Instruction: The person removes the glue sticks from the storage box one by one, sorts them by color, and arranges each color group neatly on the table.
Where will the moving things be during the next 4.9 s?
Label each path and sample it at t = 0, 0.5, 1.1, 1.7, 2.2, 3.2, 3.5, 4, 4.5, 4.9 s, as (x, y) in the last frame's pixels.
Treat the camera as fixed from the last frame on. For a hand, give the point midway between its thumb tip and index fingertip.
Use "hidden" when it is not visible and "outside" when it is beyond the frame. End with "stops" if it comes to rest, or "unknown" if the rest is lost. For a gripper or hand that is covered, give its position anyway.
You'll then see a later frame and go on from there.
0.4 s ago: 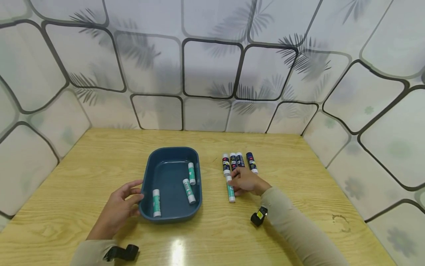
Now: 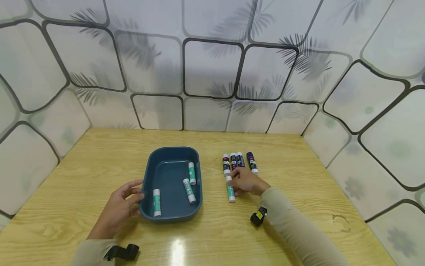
green and white glue stick: (230, 189) (231, 189) (231, 189) (227, 190) (222, 190) (222, 190) (233, 189) stops

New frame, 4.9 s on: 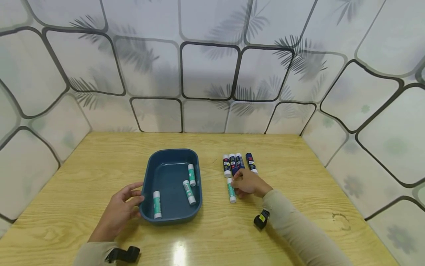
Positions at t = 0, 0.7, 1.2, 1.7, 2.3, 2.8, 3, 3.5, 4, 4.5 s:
right hand: (232, 182) (227, 160) (205, 152) (182, 156) (164, 173) (157, 185) (156, 188) (153, 193) (152, 198) (151, 197)

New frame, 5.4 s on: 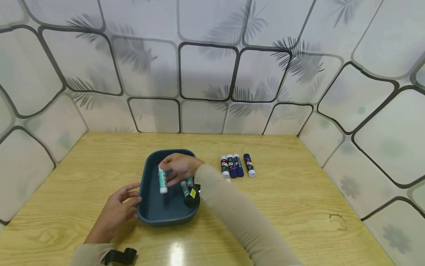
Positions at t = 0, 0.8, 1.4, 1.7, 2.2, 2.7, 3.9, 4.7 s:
green and white glue stick: (163, 179) (182, 166) (212, 160) (222, 161) (231, 166) (239, 173) (242, 184) (239, 189)
right hand: (159, 168) (181, 152) (211, 147) (220, 152) (230, 156) (237, 163) (239, 177) (237, 182)

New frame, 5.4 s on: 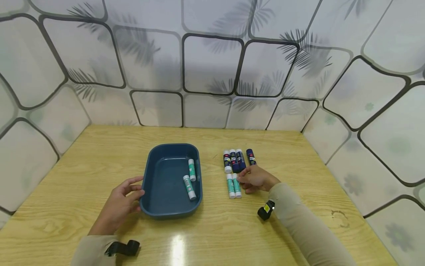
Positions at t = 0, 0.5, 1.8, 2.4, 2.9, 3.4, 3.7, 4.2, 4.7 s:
right hand: (238, 179) (238, 177) (235, 171) (240, 171) (238, 157) (220, 146) (208, 144) (187, 144) (174, 148)

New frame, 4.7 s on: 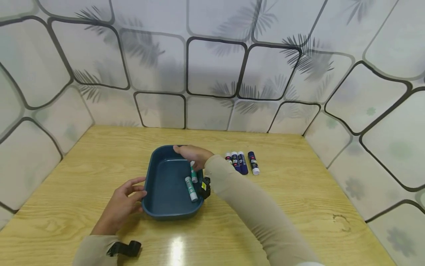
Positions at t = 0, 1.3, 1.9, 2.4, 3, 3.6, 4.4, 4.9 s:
green and white glue stick: (193, 172) (183, 173) (173, 174) (160, 177) (160, 177) (161, 177) (167, 171) (173, 163)
green and white glue stick: (191, 189) (183, 194) (170, 200) (173, 198) stops
right hand: (177, 149) (176, 151) (172, 160) (166, 165) (160, 170) (161, 174) (166, 170) (171, 158)

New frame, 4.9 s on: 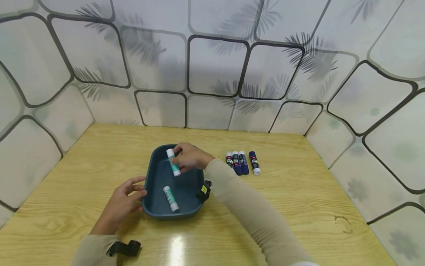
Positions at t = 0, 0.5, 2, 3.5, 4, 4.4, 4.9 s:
green and white glue stick: (173, 163) (194, 159) (250, 182) (246, 187) stops
right hand: (172, 157) (192, 152) (249, 173) (245, 181) stops

